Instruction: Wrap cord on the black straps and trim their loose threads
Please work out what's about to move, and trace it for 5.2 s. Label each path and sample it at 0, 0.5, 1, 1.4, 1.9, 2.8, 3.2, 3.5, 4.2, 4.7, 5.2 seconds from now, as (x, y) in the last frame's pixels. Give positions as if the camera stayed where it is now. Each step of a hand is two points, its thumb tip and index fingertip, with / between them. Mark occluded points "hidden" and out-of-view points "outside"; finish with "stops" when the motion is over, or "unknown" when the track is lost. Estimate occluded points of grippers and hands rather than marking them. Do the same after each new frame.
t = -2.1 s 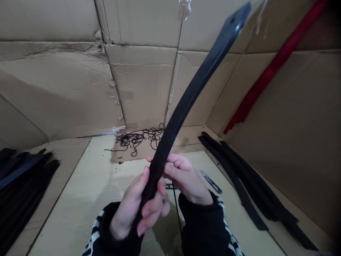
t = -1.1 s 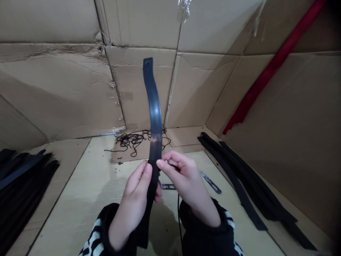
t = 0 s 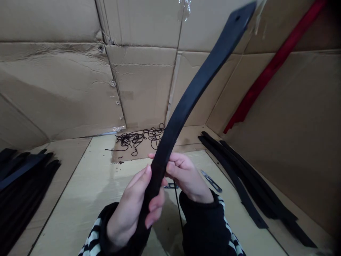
long curved black strap: (163, 153) (156, 150) (157, 159) (154, 157) (158, 161) (161, 160) (156, 162) (155, 164) (157, 160) (160, 170) (159, 174)
thin black cord: (174, 183) (175, 168) (173, 182) (173, 171) (173, 184) (180, 167) (175, 172) (174, 175) (180, 173) (182, 203) (180, 212)
left hand: (151, 163)/(164, 183) (151, 160)/(161, 179) (145, 162)/(167, 193) (150, 161)/(161, 184) (146, 159)/(162, 181) (153, 164)/(162, 184) (148, 158)/(157, 174) (148, 163)/(152, 183) (152, 166)/(157, 176) (156, 172)/(169, 186) (151, 169)/(166, 198)
right hand: (161, 164)/(149, 159) (156, 160)/(159, 164) (153, 173)/(152, 168) (152, 168)/(153, 168) (155, 167)/(151, 168) (161, 158)/(159, 167) (154, 167)/(153, 177) (154, 170)/(148, 173) (156, 167)/(164, 171) (152, 187)/(157, 174) (160, 185)/(149, 176)

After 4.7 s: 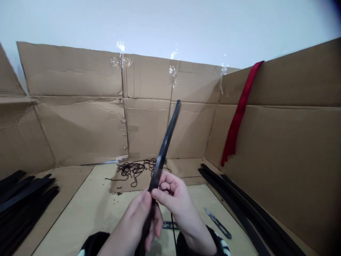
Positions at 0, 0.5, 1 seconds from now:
long curved black strap: (155, 183) (153, 185) (144, 213)
thin black cord: (170, 210) (168, 215) outside
left hand: (152, 185)/(162, 204) (148, 181)/(159, 211) (140, 196)/(151, 236)
right hand: (147, 191)/(152, 188) (153, 189)/(146, 188) (139, 213)/(146, 217)

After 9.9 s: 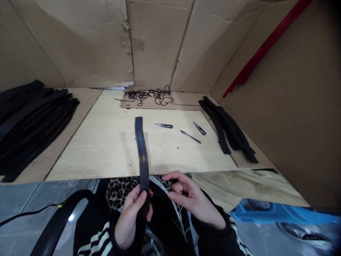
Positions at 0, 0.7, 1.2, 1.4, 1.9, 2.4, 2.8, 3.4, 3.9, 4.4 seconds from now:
long curved black strap: (144, 191) (146, 193) (147, 199) (149, 200) (146, 205) (148, 206) (148, 204) (151, 201) (151, 198) (153, 218)
thin black cord: (165, 197) (164, 202) (158, 199) (162, 202) (157, 208) (158, 211) (158, 204) (162, 200) (162, 199) (171, 192)
left hand: (147, 187)/(152, 191) (148, 190)/(154, 198) (143, 191)/(153, 208) (146, 198)/(154, 205) (143, 203)/(150, 204) (145, 206)/(152, 206) (145, 198)/(155, 208) (149, 202)/(155, 209) (153, 197)/(158, 196) (149, 234)/(144, 217)
right hand: (166, 192)/(161, 181) (167, 203)/(160, 193) (151, 199)/(148, 203) (151, 203)/(150, 207) (151, 209)/(153, 207) (152, 211)/(155, 208) (152, 204)/(155, 202) (156, 201)/(157, 200) (155, 198)/(156, 199) (168, 185)/(174, 188)

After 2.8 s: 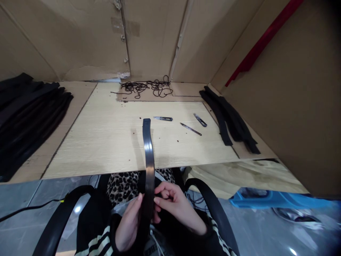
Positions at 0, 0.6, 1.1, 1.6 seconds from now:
long curved black strap: (149, 198) (152, 195) (152, 192) (154, 212)
thin black cord: (159, 198) (163, 194) (163, 192) (172, 186)
left hand: (146, 192)/(156, 201) (149, 196)/(156, 202) (154, 191)/(159, 190) (150, 228)/(145, 211)
right hand: (153, 198)/(156, 196) (156, 195)/(158, 193) (156, 193)/(156, 193) (169, 179)/(175, 181)

